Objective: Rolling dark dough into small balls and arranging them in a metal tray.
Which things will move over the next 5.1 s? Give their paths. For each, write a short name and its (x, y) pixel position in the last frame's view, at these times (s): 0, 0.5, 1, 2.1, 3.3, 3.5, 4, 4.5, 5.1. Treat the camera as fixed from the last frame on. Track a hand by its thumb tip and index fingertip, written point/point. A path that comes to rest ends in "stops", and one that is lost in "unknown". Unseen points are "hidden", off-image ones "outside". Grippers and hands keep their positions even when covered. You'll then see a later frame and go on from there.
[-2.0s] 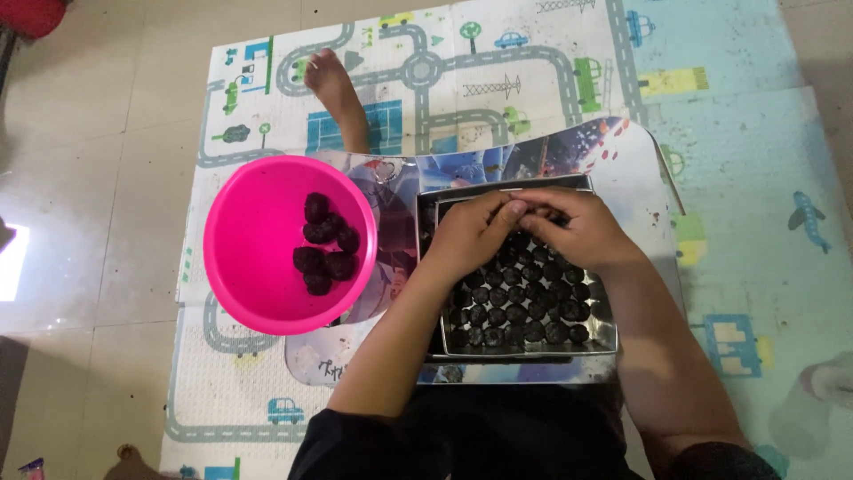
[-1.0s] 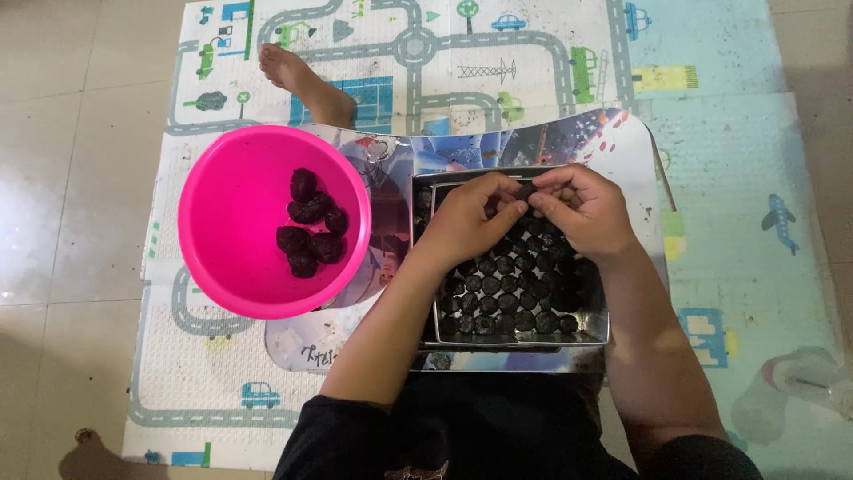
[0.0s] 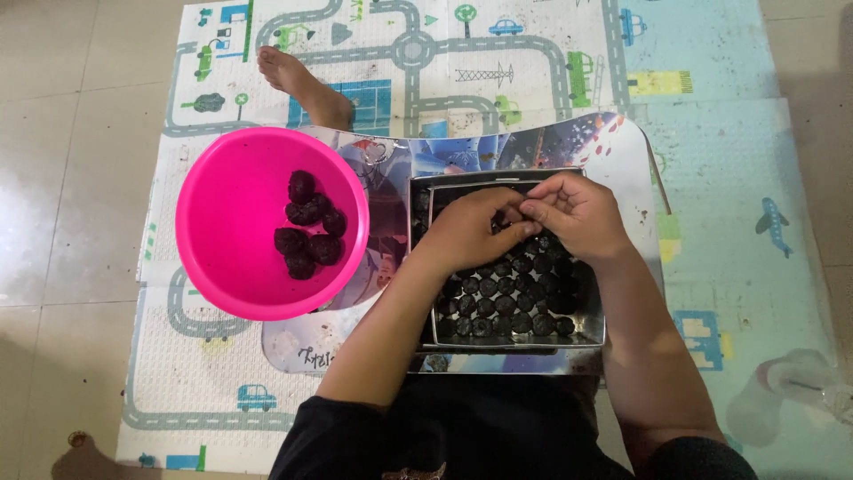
left hand: (527, 232)/(522, 210) (517, 221)/(520, 212) (511, 208)/(519, 199) (515, 212)/(510, 194) (508, 202)/(511, 200) (506, 203)/(510, 197) (509, 201)/(516, 170) (511, 210)/(513, 192) (513, 220)/(511, 200)
right hand: (532, 203)/(534, 195) (535, 207)/(531, 192) (536, 207)/(530, 184) (536, 205)/(525, 192) (527, 208)/(528, 196) (524, 208)/(524, 216) (530, 203)/(526, 207) (530, 201)/(530, 196) (529, 203)/(527, 197)

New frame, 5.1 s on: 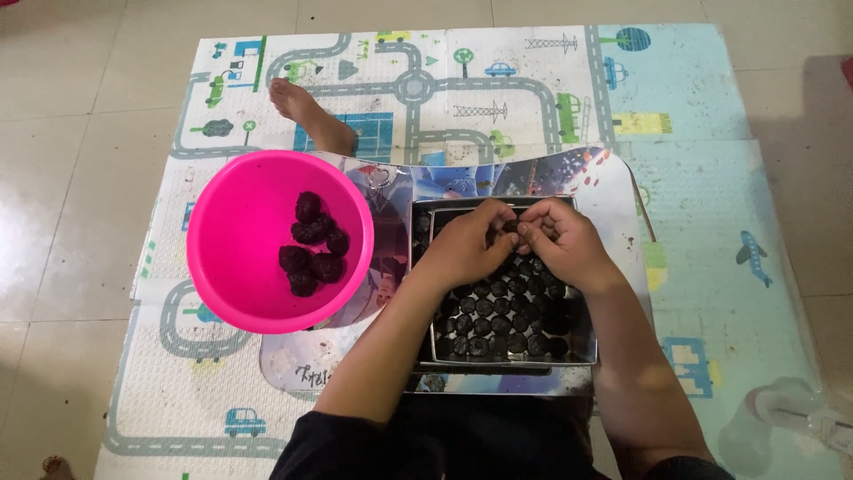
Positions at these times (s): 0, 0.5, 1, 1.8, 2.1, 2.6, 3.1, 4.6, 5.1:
left hand: (509, 241)/(508, 222) (512, 246)/(508, 223) (514, 248)/(515, 218) (513, 232)/(509, 220) (511, 220)/(511, 237) (508, 222)/(512, 210) (509, 226)/(508, 213) (507, 224)/(510, 209) (509, 225)/(506, 198)
right hand: (524, 226)/(522, 221) (523, 227)/(522, 224) (523, 225)/(526, 215) (522, 237)/(518, 209) (514, 234)/(510, 215) (519, 236)/(521, 218) (527, 228)/(528, 206) (527, 218)/(526, 207) (518, 230)/(514, 199)

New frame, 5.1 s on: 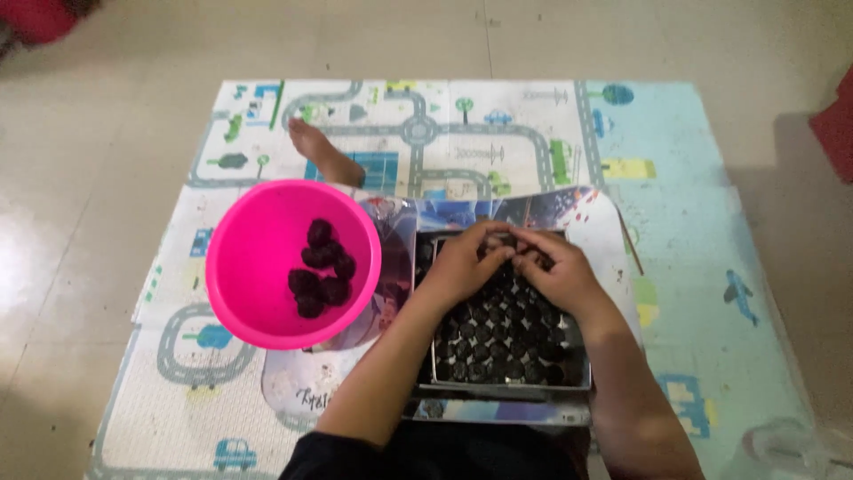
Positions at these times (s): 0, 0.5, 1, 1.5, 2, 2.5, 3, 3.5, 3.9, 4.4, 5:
left hand: (509, 256)/(506, 231) (512, 250)/(509, 237) (507, 248)/(506, 262) (510, 253)/(502, 268) (512, 257)/(496, 270) (514, 270)/(503, 261) (513, 273)/(499, 271) (507, 264)/(501, 257) (504, 250)/(501, 242) (504, 247)/(507, 241) (504, 247)/(508, 241)
right hand: (517, 261)/(514, 232) (515, 256)/(518, 232) (511, 260)/(511, 230) (508, 267)/(505, 238) (516, 263)/(503, 239) (524, 247)/(517, 242) (515, 251)/(510, 255) (523, 247)/(519, 238) (521, 251)/(520, 243) (519, 248)/(520, 249) (513, 255)/(514, 246)

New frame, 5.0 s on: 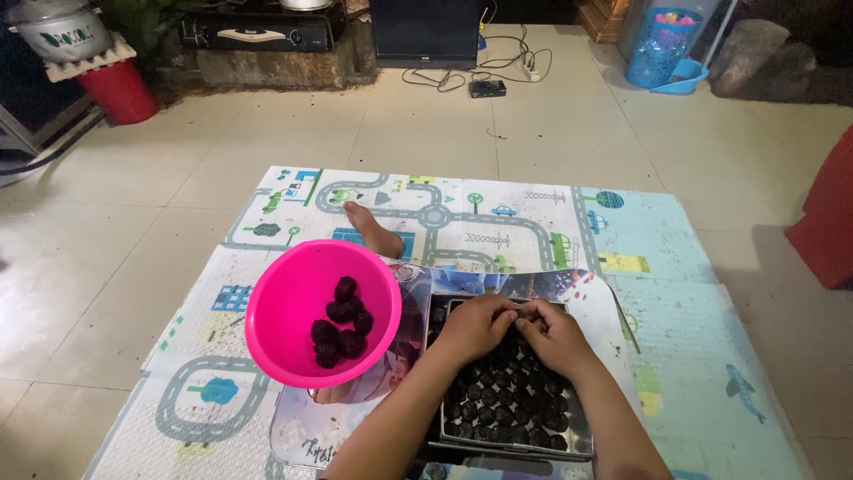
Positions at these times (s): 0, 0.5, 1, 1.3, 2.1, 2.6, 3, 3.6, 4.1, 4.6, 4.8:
left hand: (510, 313)/(513, 309) (510, 325)/(508, 321) (506, 319)/(511, 301) (513, 320)/(511, 304) (512, 320)/(506, 320) (512, 321)/(507, 320) (514, 323)/(508, 320) (513, 316)/(508, 320) (517, 323)/(496, 336) (518, 326)/(504, 329) (511, 313)/(508, 325)
right hand: (517, 324)/(518, 316) (523, 315)/(519, 304) (527, 316)/(521, 303) (530, 315)/(529, 302) (528, 317)/(522, 307) (527, 315)/(520, 306) (528, 316)/(521, 310) (527, 312)/(517, 321) (528, 311)/(516, 306) (529, 312)/(521, 324) (527, 312)/(520, 327)

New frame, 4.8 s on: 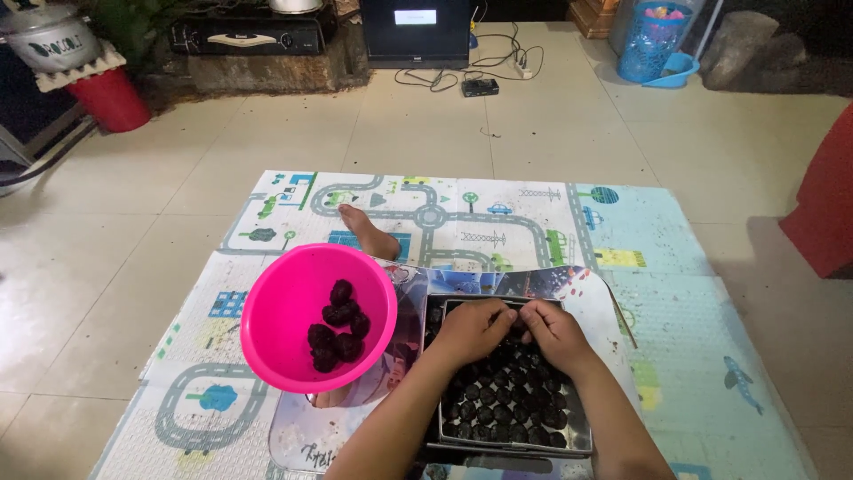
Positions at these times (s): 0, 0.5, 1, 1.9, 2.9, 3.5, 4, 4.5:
left hand: (508, 312)/(505, 324) (512, 317)/(507, 324) (508, 323)/(500, 324) (511, 314)/(512, 305) (508, 319)/(511, 299) (506, 314)/(512, 305) (505, 315)/(510, 297) (508, 319)/(509, 314)
right hand: (525, 310)/(518, 325) (523, 312)/(517, 321) (519, 314)/(512, 321) (519, 323)/(515, 318) (528, 313)/(525, 300) stops

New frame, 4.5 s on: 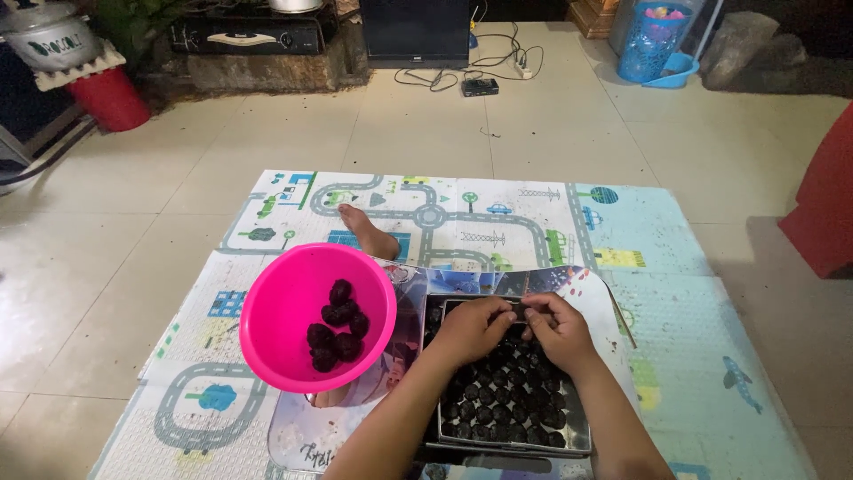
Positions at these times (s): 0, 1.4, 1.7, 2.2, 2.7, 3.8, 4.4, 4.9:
small dark dough ball: (520, 311) (520, 313) (517, 313) (514, 314) (515, 311) (519, 313) (531, 328) (529, 350)
left hand: (508, 317)/(509, 313) (509, 313)/(512, 308) (508, 312)/(511, 305) (505, 310)/(511, 302) (511, 321)/(511, 299) (512, 316)/(512, 309) (465, 302)/(467, 287) (385, 413)/(383, 397)
right hand: (531, 312)/(523, 303) (535, 315)/(530, 305) (532, 316)/(526, 306) (528, 318)/(524, 309) (529, 316)/(526, 309) (527, 322)/(524, 307) (534, 330)/(528, 319) (534, 353)/(524, 343)

